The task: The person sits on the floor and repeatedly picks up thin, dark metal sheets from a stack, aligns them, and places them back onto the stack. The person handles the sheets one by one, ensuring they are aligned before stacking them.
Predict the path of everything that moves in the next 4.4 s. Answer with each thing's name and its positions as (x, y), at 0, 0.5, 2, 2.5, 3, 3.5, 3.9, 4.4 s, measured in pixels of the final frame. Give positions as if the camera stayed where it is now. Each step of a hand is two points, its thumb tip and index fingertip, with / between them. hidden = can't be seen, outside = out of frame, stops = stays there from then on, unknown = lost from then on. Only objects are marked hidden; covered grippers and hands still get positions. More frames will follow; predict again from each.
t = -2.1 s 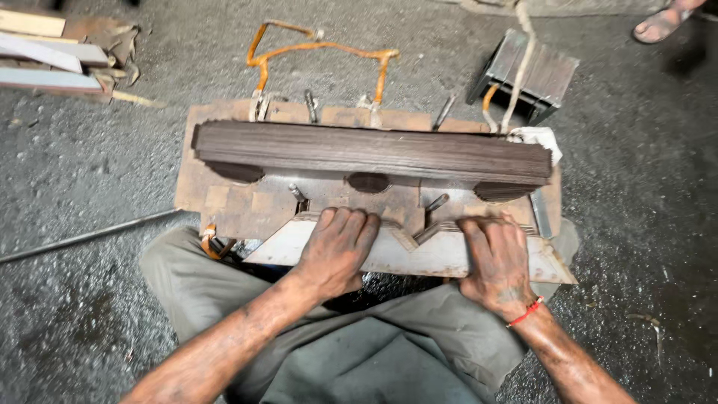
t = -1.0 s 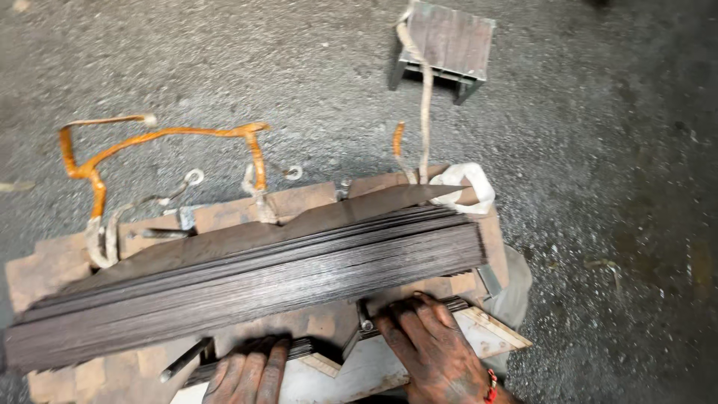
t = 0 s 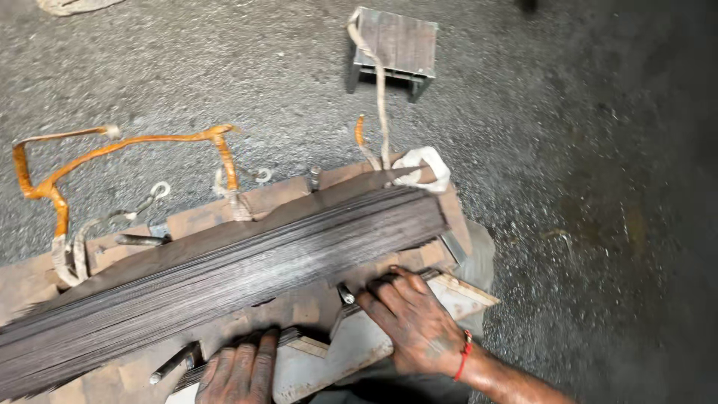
small stack of notched metal sheets: (334, 353) (329, 330) (342, 282) (371, 248) (338, 288) (338, 291) (339, 294) (322, 307)
left hand: (265, 363)/(266, 327) (261, 371)/(269, 310) (280, 332)/(252, 300) outside (167, 359)/(109, 346) (166, 352)/(125, 331) (162, 364)/(122, 331) (165, 368)/(121, 345)
right hand: (386, 341)/(360, 294) (382, 337)/(355, 287) (385, 280)/(399, 240) (414, 259)/(423, 223) (400, 277)/(405, 229) (400, 282)/(414, 238) (398, 285)/(420, 247) (389, 300)/(399, 252)

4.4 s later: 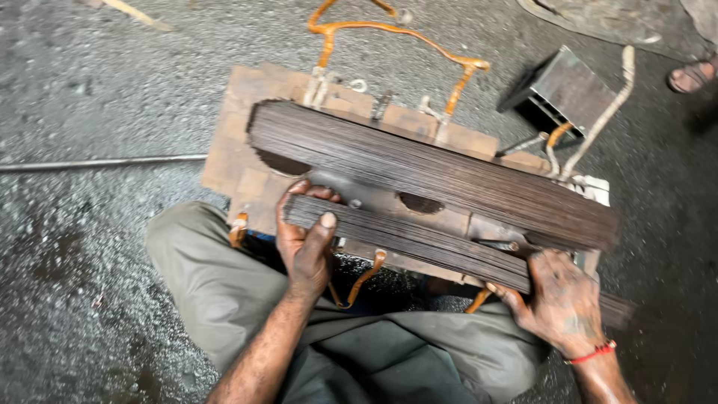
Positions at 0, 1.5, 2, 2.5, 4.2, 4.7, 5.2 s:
small stack of notched metal sheets: (455, 255) (488, 273) (473, 267) (425, 255) (517, 286) (515, 281) (427, 247)
right hand: (493, 288)/(527, 257) (487, 295)/(507, 269) (483, 301)/(510, 268) (481, 297)/(509, 261) (487, 268)/(492, 257) (485, 261)/(487, 250) (468, 287)/(498, 258)

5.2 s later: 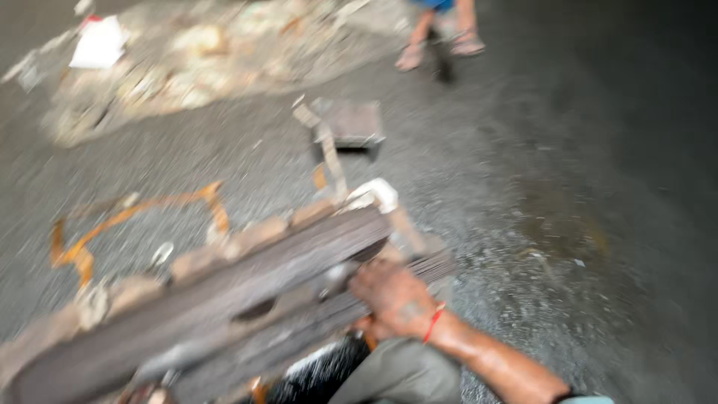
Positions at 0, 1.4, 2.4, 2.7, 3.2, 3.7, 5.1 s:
small stack of notched metal sheets: (301, 332) (312, 314) (313, 359) (321, 367) (278, 338) (271, 343) (225, 387)
left hand: (154, 380)/(115, 382) (180, 375)/(144, 379) outside outside (138, 385)/(111, 385) (103, 361)/(80, 371) (88, 387)/(100, 395)
right hand: (357, 332)/(357, 290) (323, 332)/(285, 294) (351, 378)/(303, 344) (359, 397)/(305, 358) (307, 379)/(249, 336) (311, 369)/(260, 345) (283, 399)/(261, 353)

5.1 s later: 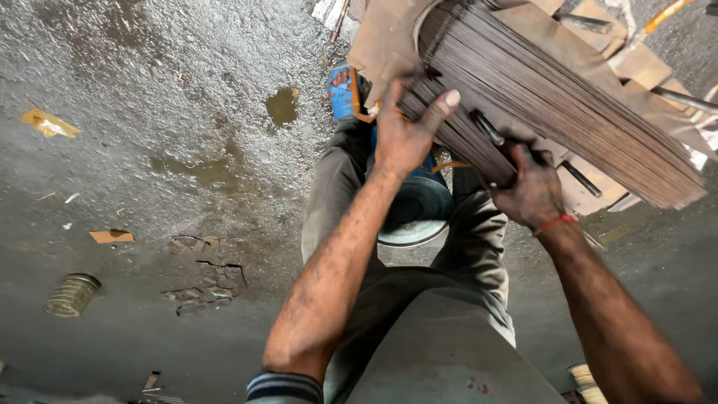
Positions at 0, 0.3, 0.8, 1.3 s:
left hand: (474, 75)/(444, 58) (482, 86)/(446, 74) (480, 95)/(455, 84) (482, 93)/(456, 81)
right hand: (480, 181)/(499, 132) (490, 184)/(507, 140) stops

